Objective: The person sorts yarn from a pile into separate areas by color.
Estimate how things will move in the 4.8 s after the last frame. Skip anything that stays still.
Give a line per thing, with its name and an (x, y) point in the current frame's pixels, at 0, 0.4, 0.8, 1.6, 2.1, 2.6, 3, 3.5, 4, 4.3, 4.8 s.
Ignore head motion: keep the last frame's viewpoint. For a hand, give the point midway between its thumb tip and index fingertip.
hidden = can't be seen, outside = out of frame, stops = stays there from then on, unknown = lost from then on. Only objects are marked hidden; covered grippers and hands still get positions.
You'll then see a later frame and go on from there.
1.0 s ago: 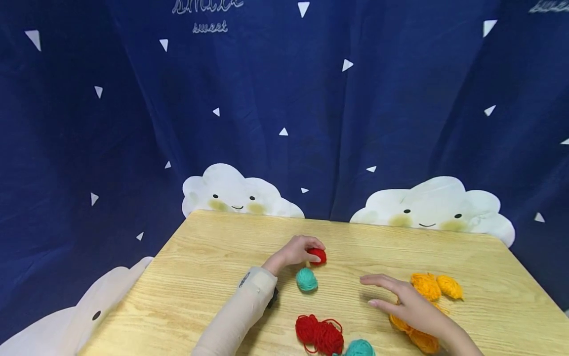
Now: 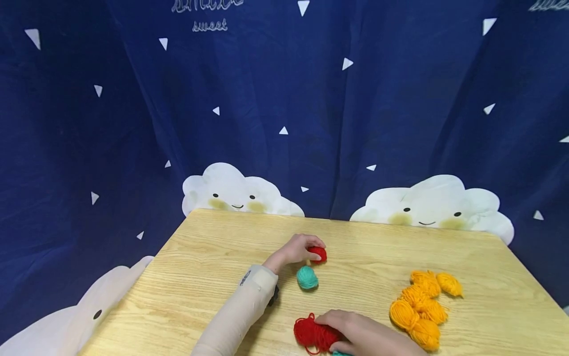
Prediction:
red yarn skein: (317, 333) (317, 335) (321, 322) (340, 273) (344, 261) stops
left hand: (325, 253) (324, 253) (325, 253) (325, 253) (325, 253) (325, 252) (327, 253) (331, 251) (340, 268) (352, 296) (359, 347)
right hand: (322, 337) (322, 331) (329, 315) (346, 271) (349, 260) stops

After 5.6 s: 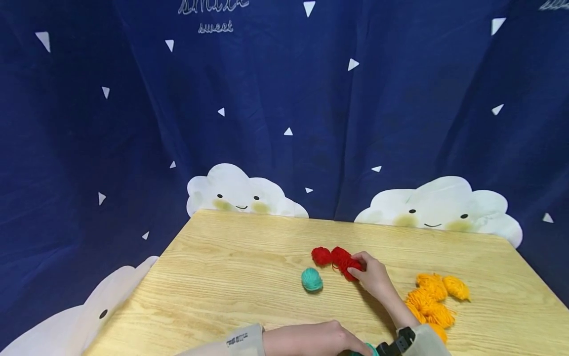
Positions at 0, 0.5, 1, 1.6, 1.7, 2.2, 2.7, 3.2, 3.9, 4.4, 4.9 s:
teal yarn skein: (365, 351) (352, 354) (351, 351) (350, 348) (345, 342) (320, 315) (292, 294) (268, 283) (247, 275) (240, 275) (240, 275)

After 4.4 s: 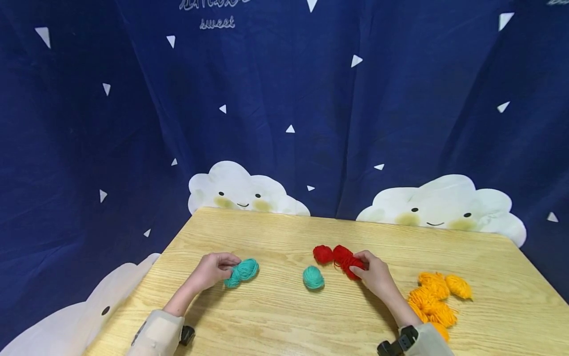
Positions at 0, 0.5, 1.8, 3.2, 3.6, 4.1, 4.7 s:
small teal yarn ball: (313, 278) (313, 278) (313, 278) (323, 285) (318, 283) (296, 281) (265, 281)
left hand: (239, 267) (241, 264) (293, 261) (331, 281) (326, 277) (303, 274) (274, 274)

